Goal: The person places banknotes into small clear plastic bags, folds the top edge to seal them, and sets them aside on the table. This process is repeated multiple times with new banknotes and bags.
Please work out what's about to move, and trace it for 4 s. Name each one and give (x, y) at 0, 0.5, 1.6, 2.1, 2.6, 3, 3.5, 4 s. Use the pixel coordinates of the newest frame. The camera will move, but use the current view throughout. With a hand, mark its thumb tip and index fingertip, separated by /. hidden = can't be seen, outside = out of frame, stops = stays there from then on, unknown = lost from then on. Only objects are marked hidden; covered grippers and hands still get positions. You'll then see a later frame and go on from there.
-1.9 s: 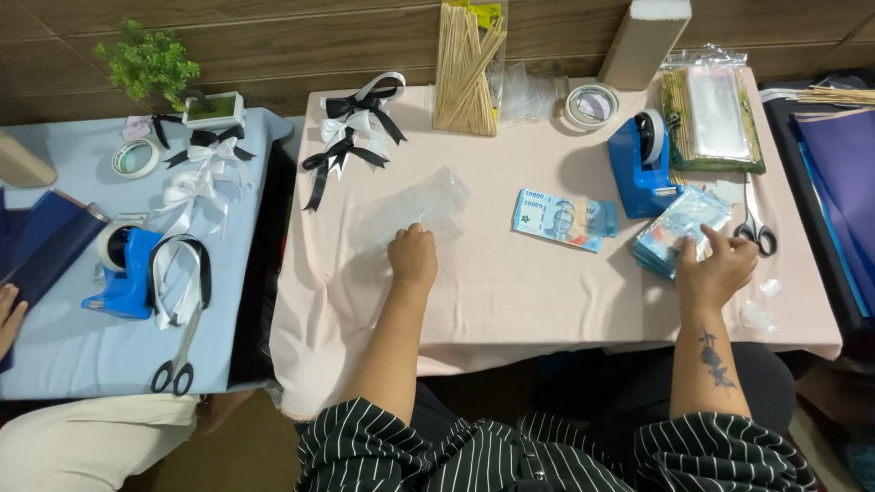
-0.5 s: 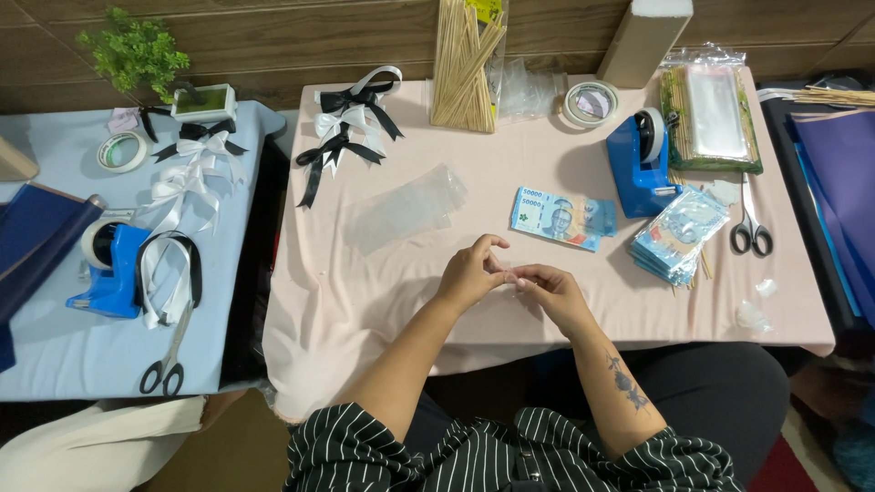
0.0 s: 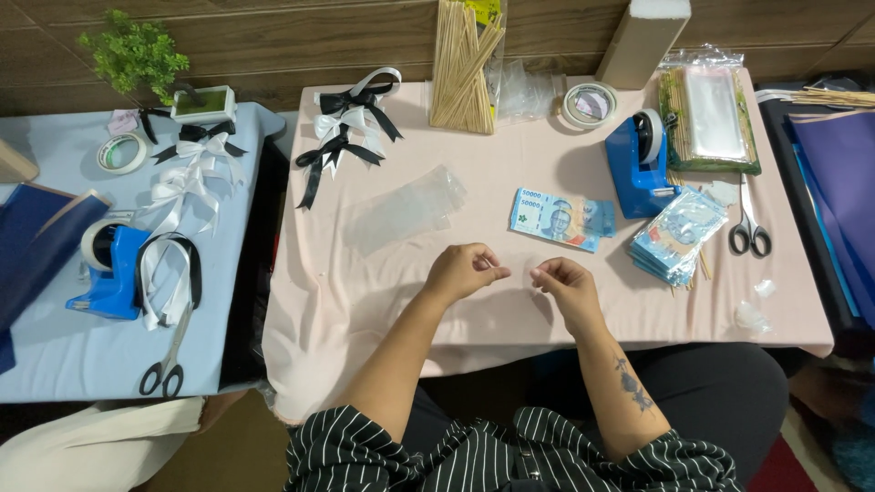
small clear plastic bag: (503, 277) (511, 276) (486, 289) (467, 282) stops
blue 50000 banknote: (559, 217) (559, 217) (559, 217) (561, 219) (559, 234) (553, 272) (555, 263) (543, 277)
left hand: (509, 274)/(494, 268) (483, 268)/(479, 260) (490, 279)/(490, 275) (489, 270)/(485, 262) (490, 267)/(490, 256) (489, 260)/(494, 250) (490, 264)/(490, 248) (486, 270)/(484, 263)
right hand: (530, 271)/(534, 270) (549, 271)/(552, 271) (510, 283)/(512, 264) (577, 241)/(604, 230) (577, 252)/(588, 253) (581, 274)/(579, 259) (575, 272)/(581, 259) (566, 280)/(570, 268)

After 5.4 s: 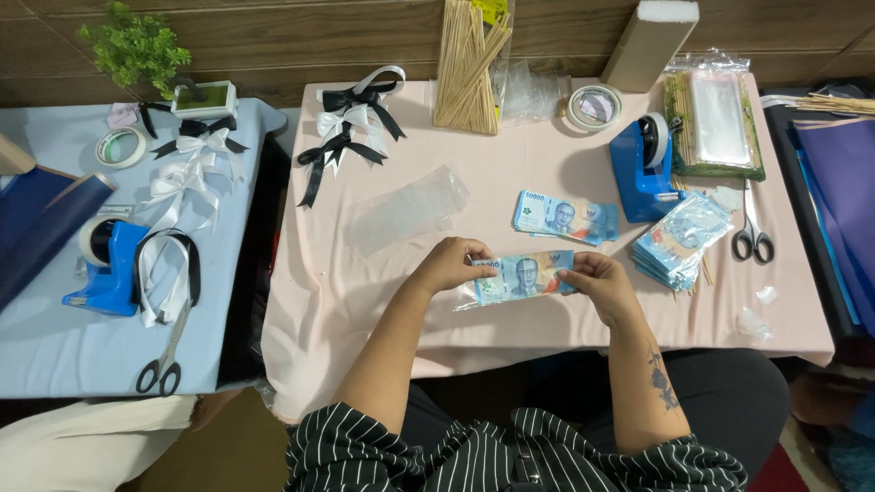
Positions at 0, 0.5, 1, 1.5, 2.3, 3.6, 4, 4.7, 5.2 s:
small clear plastic bag: (465, 290) (468, 290) (471, 292) (473, 291) (485, 286) (505, 255) (514, 282) stops
blue 50000 banknote: (524, 276) (524, 280) (508, 285) (497, 286) (485, 286) (505, 255) (514, 282) stops
left hand: (492, 275)/(493, 267) (491, 276)/(491, 268) (498, 278)/(496, 271) (495, 279)/(495, 272) (500, 278)/(497, 272) (481, 258)/(483, 256) (505, 297)/(510, 273) (514, 301)/(515, 276) (511, 297)/(522, 277)
right hand: (558, 277)/(563, 262) (547, 279)/(554, 268) (529, 283)/(531, 270) (529, 283)/(532, 271) (531, 283)/(530, 270) (546, 263)/(555, 256) (551, 275)/(560, 258) (566, 286)/(550, 259) (554, 285)/(557, 270)

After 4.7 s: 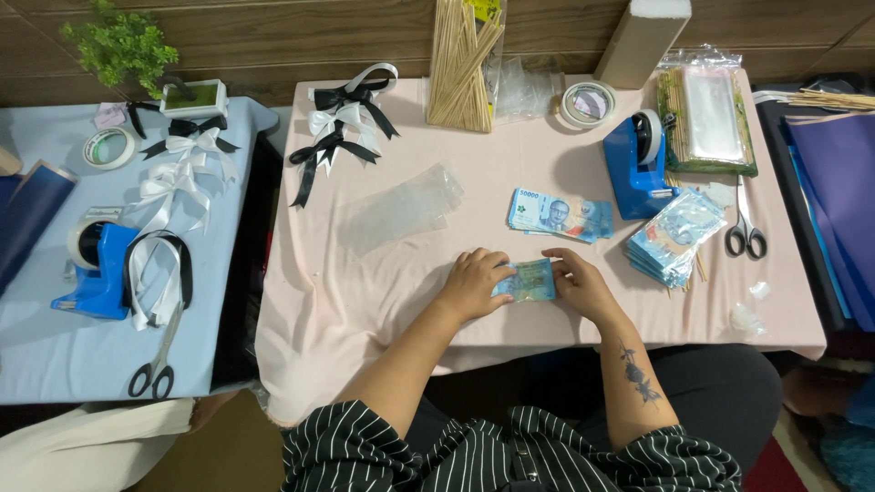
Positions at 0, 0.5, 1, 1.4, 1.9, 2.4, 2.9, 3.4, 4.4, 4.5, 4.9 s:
small clear plastic bag: (509, 282) (510, 281) (508, 281) (502, 278) (495, 277) (487, 277) (480, 278) (494, 276) (498, 282) (503, 281) (507, 279)
blue 50000 banknote: (509, 282) (510, 281) (508, 281) (501, 278) (494, 277) (484, 277) (478, 278) (492, 276) (498, 282) (503, 281) (507, 279)
left hand: (510, 299)/(511, 274) (506, 296)/(517, 276) (513, 304)/(521, 272) (514, 297)/(517, 276) (499, 292)/(513, 275) (500, 295)/(512, 271) (499, 296)/(511, 273) (445, 264)/(458, 254) (497, 289)/(505, 270) (487, 281)/(490, 272) (477, 292)/(477, 292)
right hand: (561, 285)/(545, 257) (550, 283)/(552, 268) (552, 285)/(537, 283) (551, 289)/(537, 292) (550, 289)/(522, 283) (548, 288)/(524, 284) (545, 288)/(525, 287) (562, 285)/(538, 277) (545, 279)/(553, 277) (552, 275)/(560, 277) (497, 299)/(508, 263)

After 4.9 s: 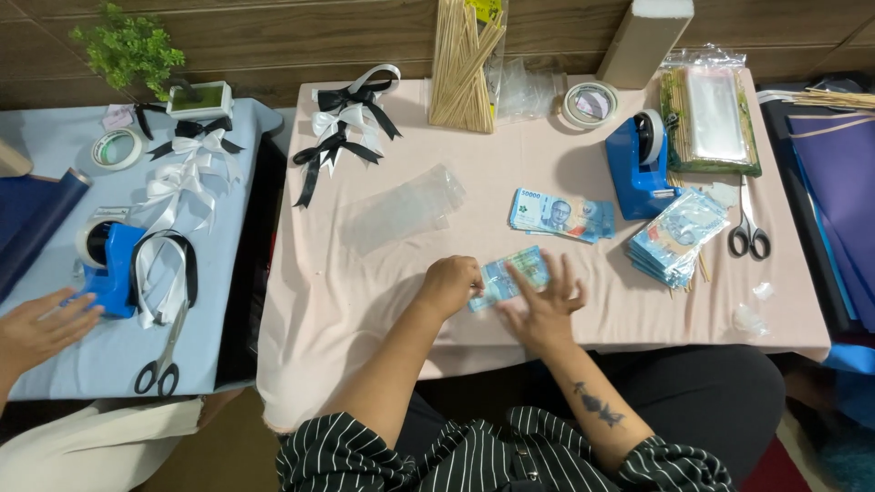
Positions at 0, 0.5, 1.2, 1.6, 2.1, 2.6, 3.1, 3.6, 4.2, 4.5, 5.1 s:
small clear plastic bag: (507, 279) (508, 279) (483, 283) (482, 283) (480, 283) (480, 284) (480, 284) (481, 283) (507, 283) (509, 275) (529, 265)
blue 50000 banknote: (507, 279) (508, 279) (482, 283) (481, 283) (479, 283) (479, 284) (478, 283) (479, 283) (507, 283) (509, 275) (529, 265)
left hand: (477, 291)/(477, 292) (478, 291)/(475, 291) (502, 287)/(505, 269) (503, 289)/(505, 271) (503, 288)/(507, 263) (501, 289)/(507, 263) (504, 295)/(506, 264) (516, 298)/(507, 261) (499, 305)/(500, 271) (491, 300)/(495, 278) (499, 257)/(493, 249)
right hand: (497, 299)/(507, 263) (501, 294)/(516, 265) (505, 294)/(532, 257) (502, 304)/(537, 257) (495, 312)/(520, 264) (494, 314)/(518, 265) (501, 327)/(507, 276) (517, 315)/(518, 301) (534, 305)/(532, 290) (538, 287)/(542, 291) (598, 231)/(592, 228)

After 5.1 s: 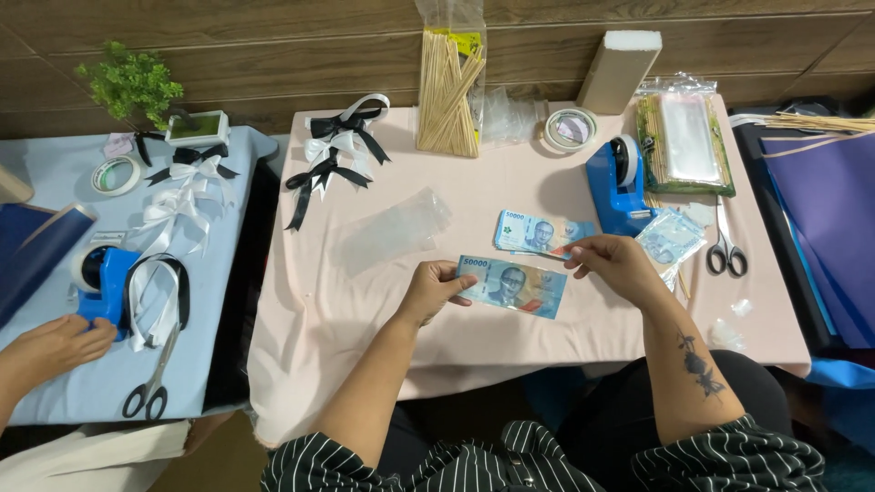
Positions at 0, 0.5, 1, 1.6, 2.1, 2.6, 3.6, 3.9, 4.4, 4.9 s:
small clear plastic bag: (510, 286) (516, 279) (516, 285) (662, 207) (656, 249) stops
blue 50000 banknote: (510, 286) (516, 279) (516, 285) (662, 207) (656, 249) stops
small clear plastic bag: hidden hidden hidden (394, 229) (394, 229) (392, 242) (477, 285) (480, 288) (469, 295) (471, 300)
left hand: (481, 278)/(476, 271) (477, 273)/(474, 271) (476, 275)/(474, 272) (436, 263)/(435, 253) (409, 262)/(393, 240) (396, 259)/(394, 261) (479, 305)/(487, 289) (480, 306)/(489, 296) (488, 291)/(481, 263) (490, 292)/(483, 251)
right hand: (574, 253)/(568, 250) (571, 273)/(570, 274) (589, 264)/(588, 265) (679, 230)/(679, 221) (657, 263)/(670, 249) (623, 267)/(631, 252) (503, 297)/(517, 279) (518, 294)/(522, 280) (502, 298)/(503, 294) (492, 297)/(489, 287)

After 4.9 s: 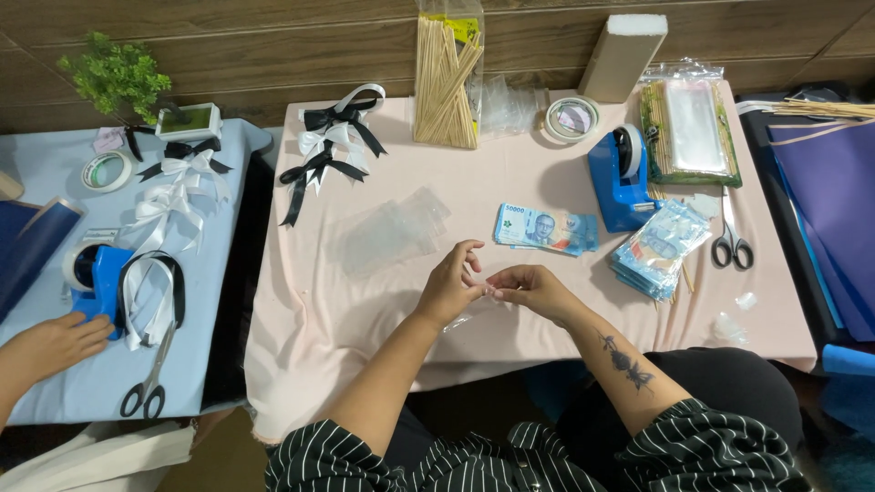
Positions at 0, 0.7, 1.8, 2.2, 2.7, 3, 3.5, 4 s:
small clear plastic bag: (469, 301) (498, 274) (463, 292) (456, 295) (452, 294) stops
blue 50000 banknote: (544, 228) (544, 228) (544, 228) (544, 228) (544, 228) (543, 230) (527, 249) (522, 268)
left hand: (489, 291)/(480, 249) (472, 272)/(468, 266) (432, 300)/(445, 264) (474, 286)/(473, 279) (472, 292)/(471, 282) (469, 283)/(465, 273) stops
right hand: (490, 297)/(487, 287) (540, 254)/(543, 254) (512, 277)/(508, 270) (496, 289)/(494, 280) (498, 302)/(494, 273) (542, 255)/(541, 237) (547, 260)/(537, 258) (539, 275)/(566, 240)

